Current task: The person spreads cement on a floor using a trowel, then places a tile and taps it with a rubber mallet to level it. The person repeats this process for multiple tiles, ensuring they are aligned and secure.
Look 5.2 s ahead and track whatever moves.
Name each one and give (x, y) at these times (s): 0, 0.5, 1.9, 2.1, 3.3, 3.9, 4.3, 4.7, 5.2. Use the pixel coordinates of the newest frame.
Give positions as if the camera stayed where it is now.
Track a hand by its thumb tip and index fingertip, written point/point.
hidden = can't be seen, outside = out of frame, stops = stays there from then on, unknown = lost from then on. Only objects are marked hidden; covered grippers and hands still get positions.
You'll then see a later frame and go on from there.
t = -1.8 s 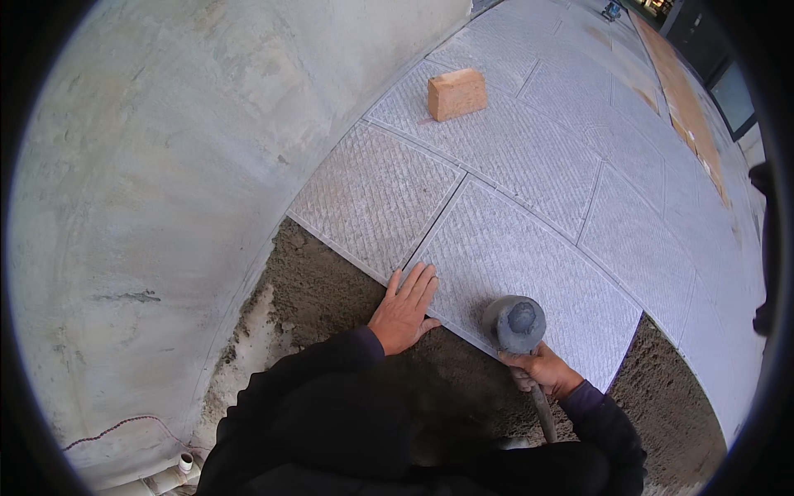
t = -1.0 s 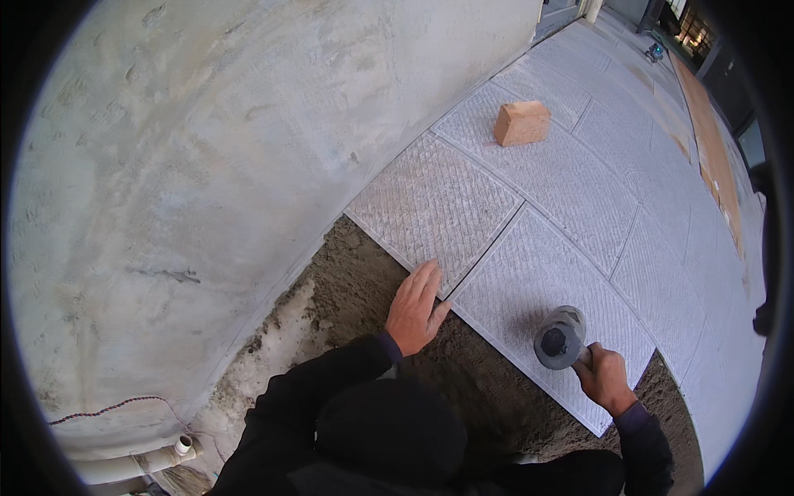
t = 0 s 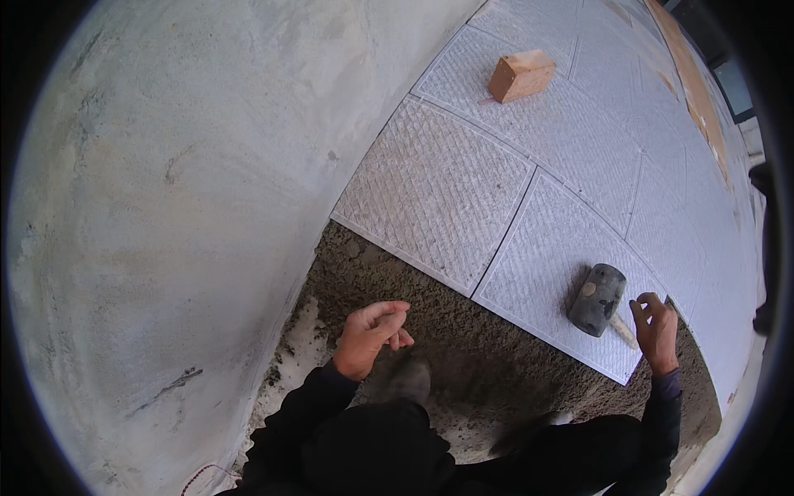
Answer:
notched steel trowel: hidden hidden (504, 484) (502, 475) outside outside outside outside outside
left hand: (399, 318)/(403, 304) (382, 401)/(384, 390) outside (542, 472)/(548, 473) (499, 443)/(493, 433) (499, 420)/(492, 409) (504, 424)/(497, 413) (507, 430)/(501, 417) (497, 452)/(489, 437)
right hand: (637, 308)/(642, 303) (556, 393)/(554, 371) (513, 480)/(515, 485) (518, 470)/(524, 473) outside outside outside outside outside

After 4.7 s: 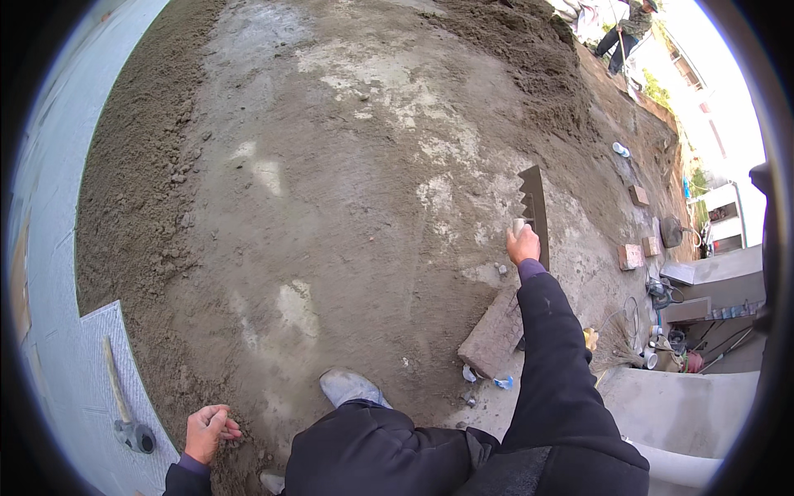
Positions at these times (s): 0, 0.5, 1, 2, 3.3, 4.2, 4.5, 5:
notched steel trowel: (533, 218) (314, 242) (155, 377) outside outside outside outside outside
left hand: (222, 411)/(228, 411) (236, 412)/(244, 409) (248, 489)/(262, 474) outside outside outside outside outside
right hand: (505, 233)/(516, 235) (333, 249)/(325, 251) (168, 367)/(162, 370) outside outside outside outside outside

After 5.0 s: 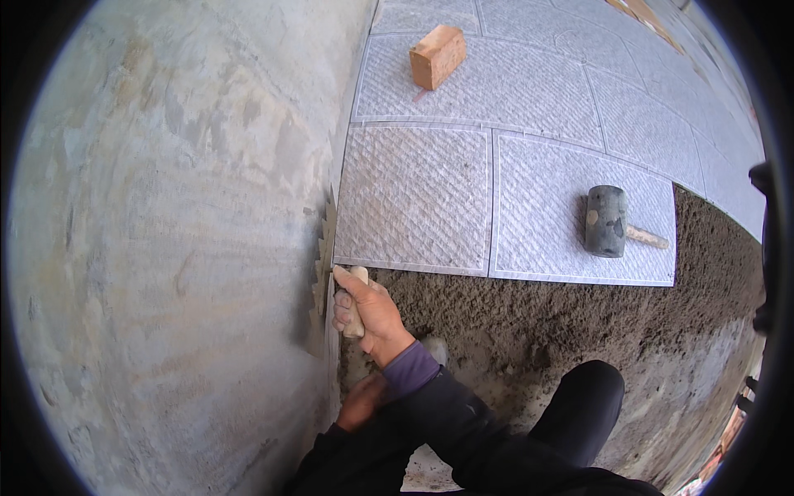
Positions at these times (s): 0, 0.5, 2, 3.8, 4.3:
notched steel trowel: (326, 278) (333, 284) (525, 190) (506, 219) (501, 286)
left hand: (383, 381)/(392, 380) (380, 378)/(392, 374) (375, 370)/(387, 369) (375, 363)/(389, 361) (377, 360)/(391, 358)
right hand: (335, 270)/(343, 283) (345, 265)/(351, 278) (539, 176)/(540, 203) (516, 206)/(520, 233) (515, 281)/(515, 313)

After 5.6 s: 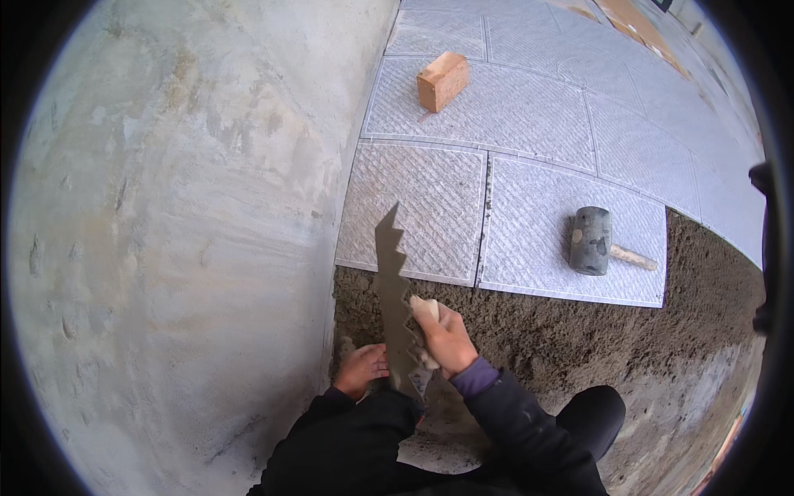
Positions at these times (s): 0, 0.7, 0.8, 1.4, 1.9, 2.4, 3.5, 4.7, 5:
notched steel trowel: (399, 310) (338, 264) (323, 264) (325, 259) (335, 257) (332, 258) (557, 356) (558, 384) (530, 373)
left hand: (380, 347)/(390, 347) (363, 353)/(374, 352) (364, 354)/(374, 352) (363, 353)/(373, 353) (361, 350)/(372, 350) (360, 348)/(369, 349) (499, 202)/(494, 159) (427, 362)/(427, 348) (420, 364)/(419, 353)
right hand: (417, 303)/(412, 323) (348, 256)/(346, 271) (334, 258)/(331, 274) (333, 254)/(332, 271) (341, 249)/(345, 266) (339, 251)/(340, 264) (567, 371)/(571, 380) (550, 401)/(560, 403) (528, 404)/(542, 397)

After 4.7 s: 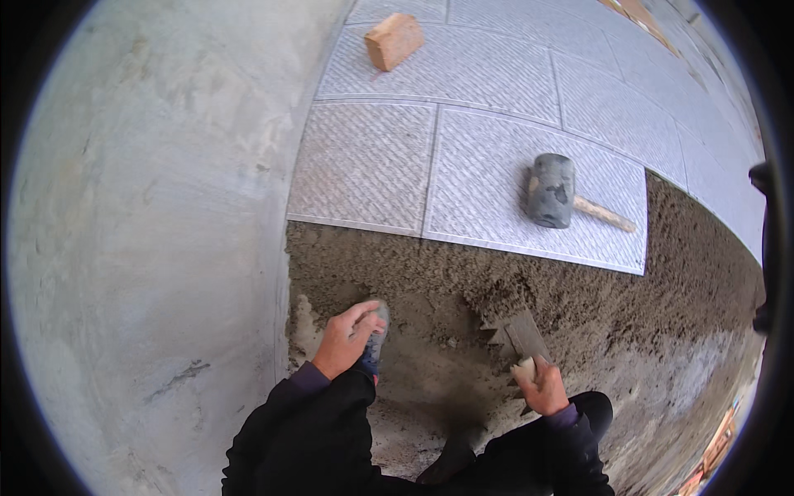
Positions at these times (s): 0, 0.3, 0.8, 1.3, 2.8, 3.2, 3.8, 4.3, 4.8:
notched steel trowel: (524, 351) (486, 335) (383, 221) (386, 201) (330, 171) (316, 222) (305, 247) (309, 238) (305, 159)
left hand: (373, 317)/(377, 305) (368, 320)/(371, 311) (329, 224)/(345, 237) (343, 213)/(354, 231) (315, 290)/(333, 291) (329, 314)/(348, 319) (350, 323)/(368, 326) stops
right hand: (514, 369)/(527, 373) (484, 369)/(502, 363) (405, 267)/(429, 266) (407, 244)/(431, 244) (339, 160)/(351, 178) (334, 214)/(343, 236) (322, 238)/(326, 261) (329, 235)/(327, 255) (325, 143)/(327, 168)

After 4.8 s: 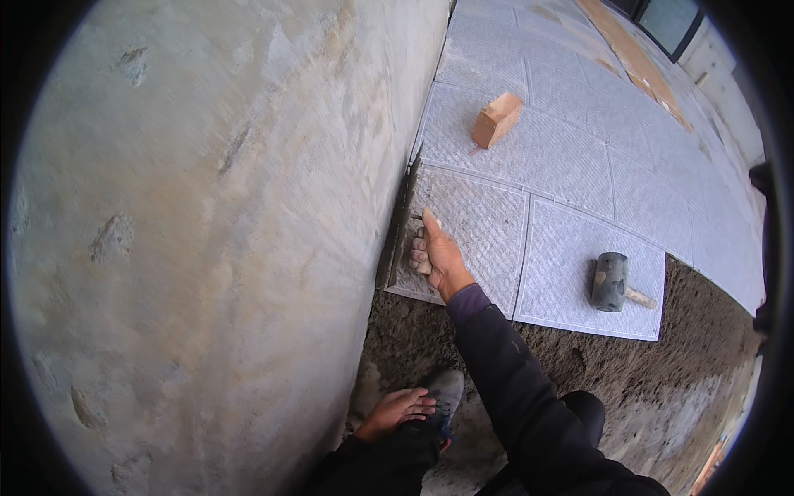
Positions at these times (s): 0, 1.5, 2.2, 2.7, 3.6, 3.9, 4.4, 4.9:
notched steel trowel: (402, 226) (402, 243) (477, 224) (486, 209) (433, 312) (445, 291) (516, 366) (597, 424)
left hand: (416, 391)/(425, 392) (413, 388)/(423, 392) (413, 391)/(422, 393) (411, 388)/(422, 392) (425, 401)/(435, 401) (443, 421)/(454, 419) (427, 371)/(428, 358) (517, 241)/(510, 206)
right hand: (428, 214)/(423, 239) (423, 231)/(419, 255) (491, 225)/(485, 246) (499, 208)/(501, 223) (446, 306)/(465, 312) (456, 285)/(465, 300) (529, 362)/(543, 367) (604, 418)/(612, 423)

